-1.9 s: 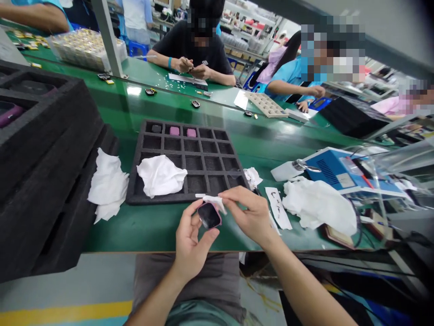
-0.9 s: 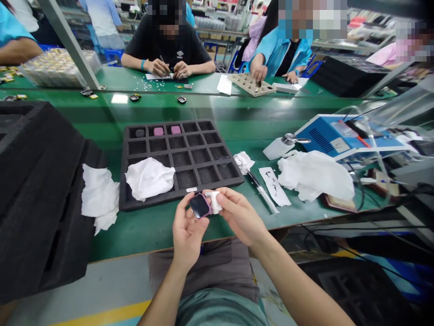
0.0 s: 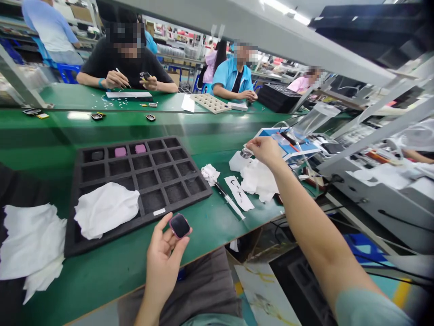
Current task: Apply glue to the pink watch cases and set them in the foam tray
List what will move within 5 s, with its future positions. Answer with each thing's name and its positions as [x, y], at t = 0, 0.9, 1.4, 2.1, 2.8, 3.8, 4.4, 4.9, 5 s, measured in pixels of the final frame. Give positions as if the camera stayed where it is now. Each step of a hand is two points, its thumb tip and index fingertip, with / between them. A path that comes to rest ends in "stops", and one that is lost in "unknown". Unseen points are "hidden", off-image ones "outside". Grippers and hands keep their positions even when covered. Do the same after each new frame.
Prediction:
pink watch case with black screen: [180, 225] [184, 232] [184, 231] [182, 237] [182, 244] [184, 242] [168, 234] [165, 234] [166, 231]
small folded white wipe: [247, 149] [193, 230] [189, 231] [185, 244] [179, 236] [184, 228] [176, 242] [176, 233] [185, 227]
left hand: [187, 233]/[171, 216] [193, 243]/[181, 224] [193, 245]/[182, 224] [198, 252]/[184, 225] [198, 262]/[183, 226] [199, 264]/[182, 224] [183, 246]/[165, 223] [168, 243]/[161, 223] [168, 240]/[164, 222]
right hand: [248, 147]/[246, 148] [199, 221]/[197, 226] [192, 227]/[188, 232] [189, 238]/[183, 245] [184, 238]/[180, 246] [182, 223]/[180, 229] [182, 236]/[178, 242] [179, 231]/[176, 236] [187, 224]/[184, 228]

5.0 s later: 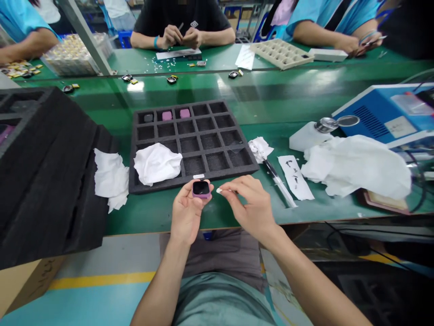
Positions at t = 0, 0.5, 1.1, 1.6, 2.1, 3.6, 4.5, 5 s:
pink watch case with black screen: [201, 189] [212, 193] [223, 197] [224, 198] [221, 199] [226, 204] [227, 205] [219, 196]
small folded white wipe: [220, 190] [220, 201] [236, 181] [233, 174] [217, 188] [222, 199] [225, 200] [236, 199]
left hand: [203, 197]/[199, 181] [223, 207]/[210, 184] [233, 212]/[219, 188] [231, 212]/[220, 189] [227, 210]/[223, 189] [226, 211]/[230, 191] [228, 214]/[228, 193] [227, 209]/[216, 187]
right hand: [223, 188]/[219, 191] [220, 198]/[218, 202] [235, 180]/[232, 183] [233, 172]/[231, 176] [223, 184]/[221, 189] [230, 194]/[224, 200] [230, 194]/[224, 199] [238, 198]/[235, 203]

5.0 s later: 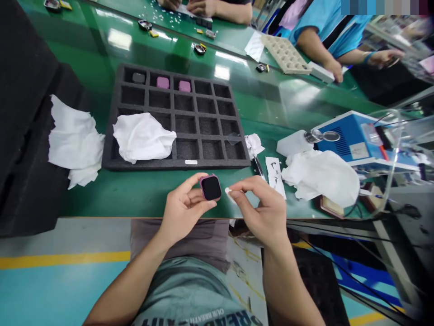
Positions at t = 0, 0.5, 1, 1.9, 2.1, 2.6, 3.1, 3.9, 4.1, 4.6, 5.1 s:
small folded white wipe: [229, 192] [236, 177] [227, 169] [220, 188] [219, 198] [210, 204] [265, 187] [237, 173] [223, 194] [222, 193] [220, 180]
left hand: [218, 202]/[209, 177] [222, 206]/[213, 179] [224, 205]/[214, 178] [224, 203]/[215, 178] [225, 206]/[216, 181] [224, 208]/[216, 182] [224, 201]/[210, 177] [225, 206]/[212, 181] [224, 209]/[215, 182] [221, 210]/[213, 179] [218, 210]/[212, 180]
right hand: [231, 192]/[228, 196] [235, 175]/[233, 179] [231, 165]/[228, 169] [223, 185]/[223, 191] [220, 193]/[219, 198] [220, 199]/[217, 205] [263, 179]/[258, 183] [234, 171]/[234, 176] [226, 187]/[226, 193] [224, 186]/[226, 190] [219, 180]/[219, 185]

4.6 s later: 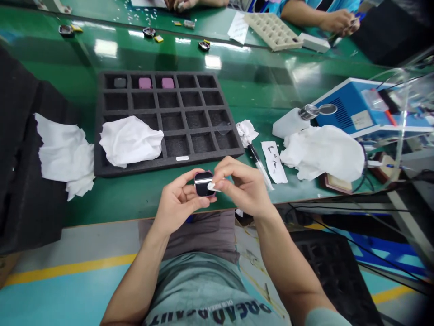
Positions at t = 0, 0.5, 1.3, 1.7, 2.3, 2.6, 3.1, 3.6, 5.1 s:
pink watch case with black screen: [204, 184] [204, 186] [200, 181] [200, 182] [200, 185] [198, 185] [206, 189] [210, 190] [212, 189]
small folded white wipe: [212, 186] [208, 173] [209, 187] [207, 188] [211, 191] [204, 192] [218, 182] [214, 191] [224, 178]
left hand: [213, 203]/[205, 173] [211, 203]/[203, 174] [213, 197]/[196, 177] [210, 194]/[198, 178] [214, 200]/[196, 181] [218, 205]/[199, 183] [222, 207]/[204, 184] [215, 198]/[209, 184] [221, 203]/[211, 184]
right hand: [214, 178]/[215, 183] [208, 174]/[208, 178] [210, 182]/[208, 187] [208, 183]/[208, 189] [212, 188]/[213, 193] [207, 189]/[208, 196] [216, 177]/[216, 181] [217, 189]/[214, 193] [222, 171]/[222, 173]

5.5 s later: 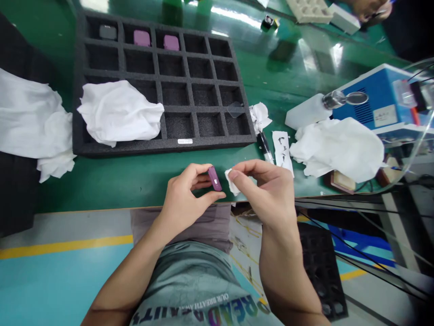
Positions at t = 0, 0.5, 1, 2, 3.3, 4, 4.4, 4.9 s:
pink watch case with black screen: [214, 178] [212, 176] [215, 161] [210, 160] [202, 159] [199, 157] [195, 155] [191, 151]
small folded white wipe: [232, 181] [262, 177] [356, 100] [260, 134] [216, 162] [211, 164] [215, 158] [219, 153]
left hand: [226, 195]/[214, 173] [224, 193]/[208, 168] [224, 173]/[206, 147] [221, 175]/[203, 146] [215, 172]/[199, 144] [209, 167]/[197, 144] [201, 160]/[196, 144] [187, 151]/[195, 146]
right hand: [230, 172]/[229, 176] [259, 168]/[258, 173] [365, 88]/[345, 102] [272, 123]/[267, 126] [224, 162]/[222, 168] [218, 161]/[211, 164] [220, 160]/[213, 161] [225, 153]/[217, 155]

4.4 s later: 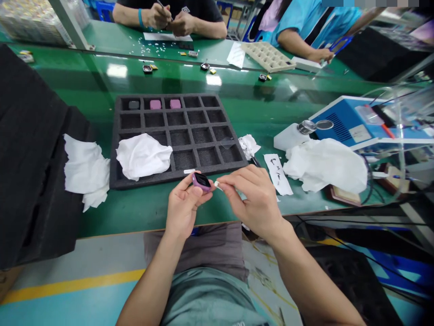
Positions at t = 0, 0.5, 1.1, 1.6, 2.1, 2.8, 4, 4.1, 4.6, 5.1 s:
pink watch case with black screen: [201, 182] [198, 179] [208, 185] [215, 190] [215, 188] [219, 193] [213, 187] [215, 190] [217, 191] [223, 197]
small folded white wipe: [217, 184] [220, 180] [220, 190] [227, 202] [236, 182] [234, 176] [219, 195] [232, 188] [233, 190] [222, 174]
left hand: [206, 186]/[202, 174] [195, 180]/[201, 175] [208, 190]/[207, 176] [227, 206]/[212, 178] [227, 203]/[216, 177] [225, 204]/[221, 180] [227, 199]/[213, 182] [226, 199]/[213, 184] [228, 206]/[213, 184] [234, 212]/[223, 186]
right hand: [220, 185]/[215, 186] [224, 179]/[219, 181] [221, 186]/[216, 186] [230, 198]/[228, 200] [233, 179]/[232, 185] [234, 172]/[232, 175] [228, 189]/[225, 194] [235, 186]/[233, 191] [235, 189]/[232, 193] [226, 171]/[224, 175]

